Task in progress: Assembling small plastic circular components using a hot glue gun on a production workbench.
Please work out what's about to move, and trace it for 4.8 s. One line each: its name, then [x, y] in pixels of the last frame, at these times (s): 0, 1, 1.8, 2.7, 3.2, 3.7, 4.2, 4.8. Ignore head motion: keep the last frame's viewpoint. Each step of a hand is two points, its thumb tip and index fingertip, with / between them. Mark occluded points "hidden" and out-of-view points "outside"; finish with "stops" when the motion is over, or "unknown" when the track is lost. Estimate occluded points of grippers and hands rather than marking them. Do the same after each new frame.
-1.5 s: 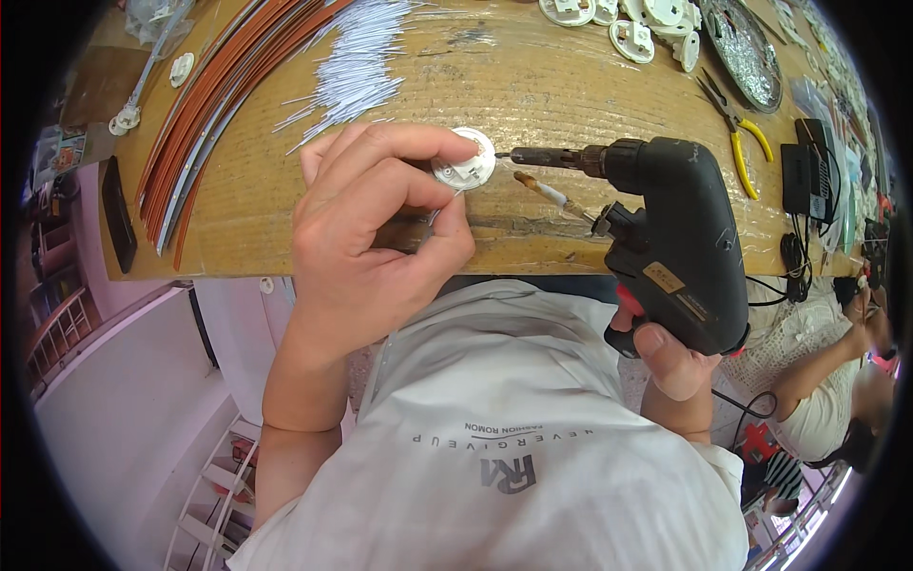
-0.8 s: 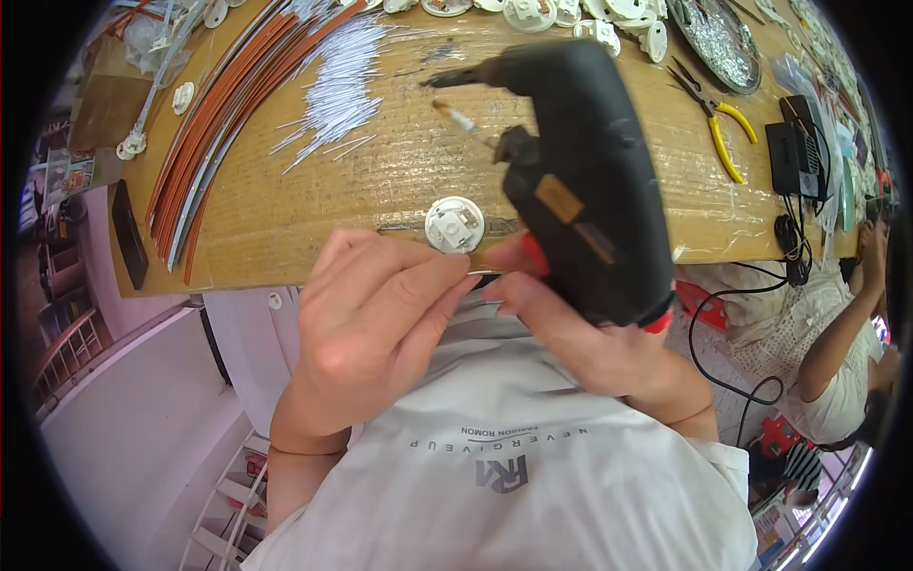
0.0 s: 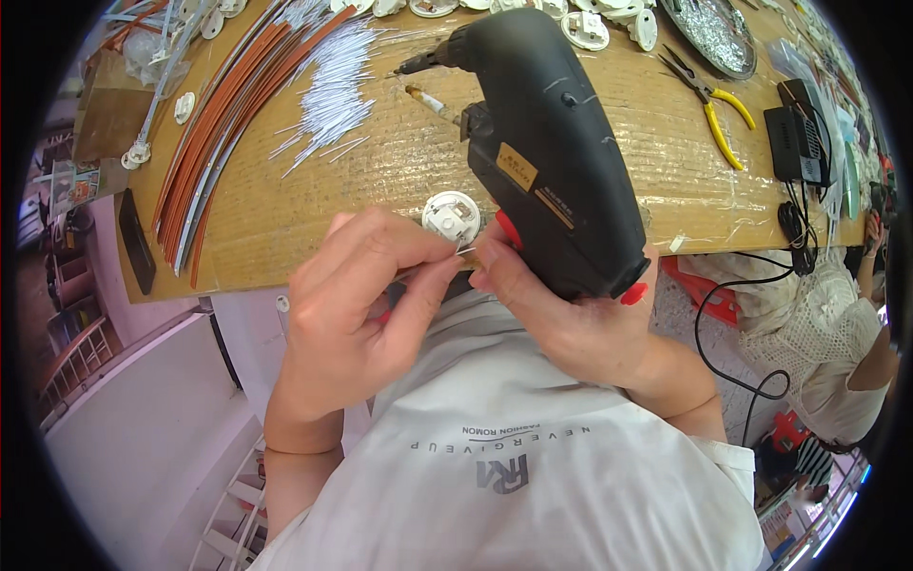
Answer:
black soldering gun with red trigger: [549, 154] [665, 137] [690, 196] [673, 211] [666, 214] [638, 247] [619, 254] [619, 252]
long orange wire: [468, 263] [255, 312] [256, 300] [258, 304] [258, 303] [261, 304] [263, 305] hidden
left hand: [434, 267]/[436, 252] [420, 241]/[430, 235] stops
right hand: [488, 255]/[498, 215] [602, 230]/[578, 158] [644, 279]/[607, 202] [632, 293]/[596, 224] [628, 296]/[594, 228] [624, 333]/[596, 276] [599, 343]/[582, 298] [603, 343]/[586, 286]

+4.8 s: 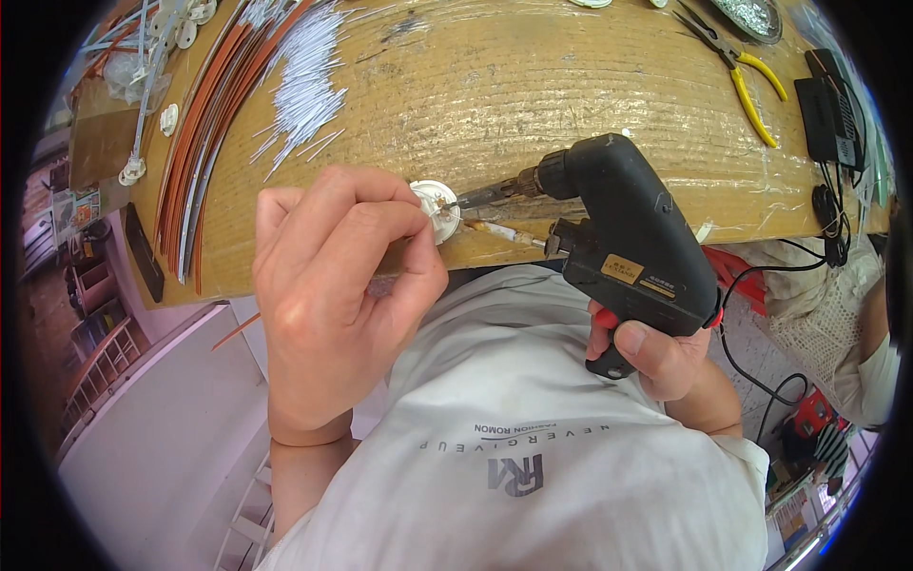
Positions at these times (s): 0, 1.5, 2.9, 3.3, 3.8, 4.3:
black soldering gun with red trigger: [638, 240] [724, 218] [767, 91] [759, 93] stops
white round plastic socket: hidden hidden outside outside [427, 198] [428, 196]
right hand: [617, 342]/[601, 277] [693, 327]/[638, 264] [736, 162]/[679, 90] [728, 166]/[669, 97] [732, 183]/[668, 105] [726, 185]/[669, 108]

